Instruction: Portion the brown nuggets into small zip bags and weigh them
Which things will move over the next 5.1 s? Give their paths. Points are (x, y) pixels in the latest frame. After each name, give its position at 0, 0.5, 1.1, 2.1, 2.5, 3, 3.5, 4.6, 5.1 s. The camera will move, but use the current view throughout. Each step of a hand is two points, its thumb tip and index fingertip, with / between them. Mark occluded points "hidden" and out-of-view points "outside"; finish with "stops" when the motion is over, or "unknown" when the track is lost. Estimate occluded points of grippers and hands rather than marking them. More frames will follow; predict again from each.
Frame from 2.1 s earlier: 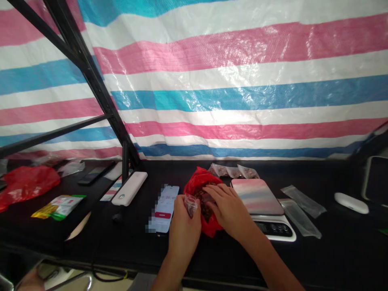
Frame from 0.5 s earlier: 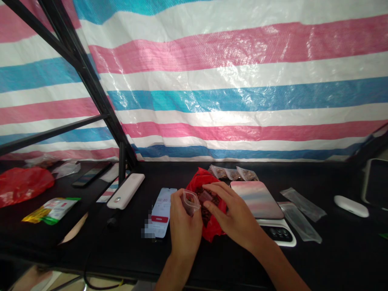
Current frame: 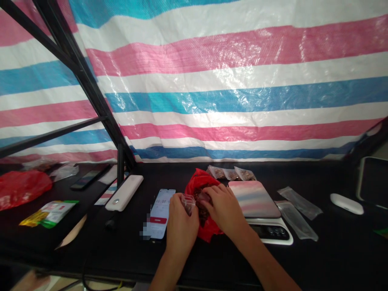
small clear zip bag: (189, 205) (185, 198) (181, 196) (193, 201) (191, 201) (249, 197) (257, 202) stops
small clear plastic scoop cup: (204, 198) (202, 194) (207, 200) (207, 189) (206, 193) (205, 199) stops
white digital scale with steel plate: (258, 210) (258, 210) (258, 210) (258, 210) (258, 210) (258, 210) (258, 210) (262, 220) (263, 221)
left hand: (190, 204)/(187, 198) (193, 202)/(189, 195) (193, 195)/(186, 195) (198, 200)/(196, 192) (193, 199)/(189, 185) (225, 230)/(224, 209) (237, 241)/(247, 244) (240, 233)/(243, 221) (241, 228)/(234, 210)
right hand: (204, 201)/(202, 195) (207, 196)/(195, 191) (211, 205)/(199, 198) (214, 195)/(202, 185) (200, 211)/(194, 203) (255, 183)/(253, 183) (276, 194)/(272, 190) (274, 189)/(267, 188) (264, 191)/(260, 192)

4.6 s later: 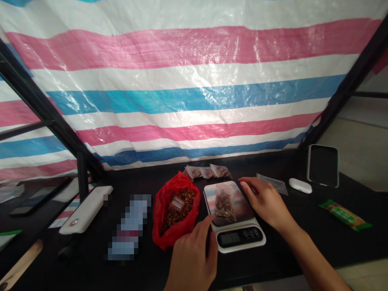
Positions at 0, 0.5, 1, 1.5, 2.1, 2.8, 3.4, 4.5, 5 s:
small clear zip bag: (224, 204) (223, 202) (230, 200) (239, 190) (223, 200) (223, 200) (223, 199) (183, 223) (182, 223)
left hand: (212, 232)/(215, 219) (212, 228)/(206, 210) (207, 219)/(206, 211) (221, 231)/(212, 214) (228, 236)/(214, 214) (214, 234)/(219, 241) (209, 231)/(215, 240) (189, 220)/(193, 216) (189, 217)/(197, 216)
right hand: (242, 183)/(238, 182) (232, 186)/(230, 187) (238, 181)/(235, 182) (250, 174)/(246, 175) (240, 177)/(235, 172) (238, 179)/(233, 179) (231, 183)/(230, 184) (187, 204)/(179, 209) (187, 204)/(178, 207)

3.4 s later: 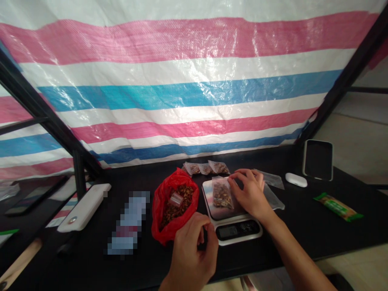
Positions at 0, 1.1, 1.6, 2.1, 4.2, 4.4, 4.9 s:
small clear zip bag: (222, 194) (184, 217) (183, 217) (191, 207) (217, 190) (195, 200) (187, 210)
left hand: (209, 224)/(214, 233) (188, 214)/(192, 211) (188, 212)/(197, 211) (201, 218)/(193, 196) unknown
right hand: (229, 178)/(229, 179) (186, 199)/(178, 204) (186, 199)/(177, 203) (201, 193)/(201, 192) (215, 185)/(217, 172) (199, 198)/(200, 177) (194, 195)/(194, 202)

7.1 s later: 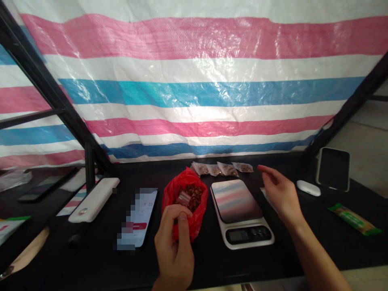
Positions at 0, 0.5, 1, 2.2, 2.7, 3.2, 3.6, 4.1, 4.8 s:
small clear zip bag: (266, 194) (275, 205) (220, 230) (166, 218) (146, 213) (155, 211) (165, 209) (175, 208) (183, 211)
small clear plastic scoop cup: (184, 198) (184, 198) (184, 198) (190, 200) (187, 204) (186, 206) (184, 199) (188, 192) (184, 205)
left hand: (181, 214)/(191, 218) (187, 215)/(196, 224) (238, 237)/(224, 204) (174, 224)/(169, 221) (169, 215)/(166, 208) (174, 210)/(173, 204) (177, 206)/(168, 199) (172, 213)/(172, 198) (190, 212)/(183, 200)
right hand: (263, 173)/(257, 167) (264, 190)/(264, 193) (224, 213)/(224, 219) (199, 201)/(185, 201) (194, 207)/(179, 206) (192, 209)/(179, 205) (188, 202)/(181, 193) (193, 195)/(187, 185) (197, 201)/(177, 204)

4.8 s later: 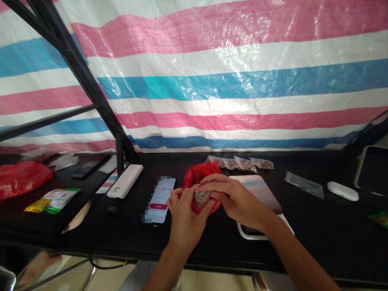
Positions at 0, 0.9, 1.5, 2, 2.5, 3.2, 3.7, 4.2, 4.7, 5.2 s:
small clear zip bag: (201, 197) (196, 202) (187, 209) (185, 197) (181, 196) (195, 196) (195, 197) (186, 203) (191, 202) (189, 196)
small clear plastic scoop cup: (203, 192) (197, 195) (208, 181) (201, 182) (204, 188) (206, 188) (199, 185) (212, 181) (210, 186) (209, 187)
left hand: (207, 200)/(200, 188) (202, 200)/(197, 190) (193, 204)/(189, 198) (193, 187)/(196, 188) (188, 185)/(194, 185) (202, 196)/(196, 188) (203, 196)/(199, 186) (195, 196)/(189, 193) (203, 192)/(201, 197) (200, 187)/(199, 191)
right hand: (215, 190)/(196, 190) (206, 196)/(192, 192) (217, 182)/(203, 180) (208, 183)/(197, 182) (213, 194)/(195, 191) (216, 187)/(202, 188) (208, 193)/(186, 189) (222, 185)/(205, 177) (221, 191)/(204, 183) (215, 190)/(205, 185)

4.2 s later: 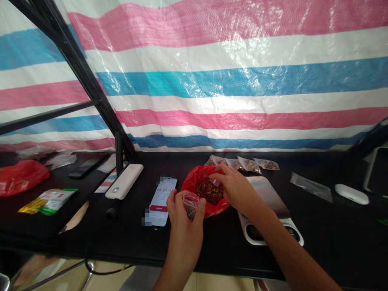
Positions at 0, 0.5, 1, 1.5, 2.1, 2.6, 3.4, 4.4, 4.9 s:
small clear zip bag: (190, 205) (195, 205) (193, 198) (189, 195) (199, 196) (192, 201) (190, 200) (195, 214) (192, 204)
small clear plastic scoop cup: (216, 182) (214, 188) (212, 188) (212, 188) (203, 188) (217, 187) (211, 189) (220, 191) (212, 199)
left hand: (199, 198)/(193, 195) (208, 194)/(205, 199) (205, 189)/(203, 193) (201, 187)/(200, 190) (208, 193)/(200, 185) (201, 196)/(192, 190) (202, 193)/(196, 193) (204, 206)/(196, 204) (203, 203)/(195, 198)
right hand: (227, 186)/(209, 178) (225, 193)/(208, 184) (219, 192)/(209, 186) (218, 192)/(207, 184) (211, 189)/(194, 186) (227, 188)/(210, 183) (217, 192)/(205, 186) (230, 195)/(213, 191) (221, 202)/(208, 200)

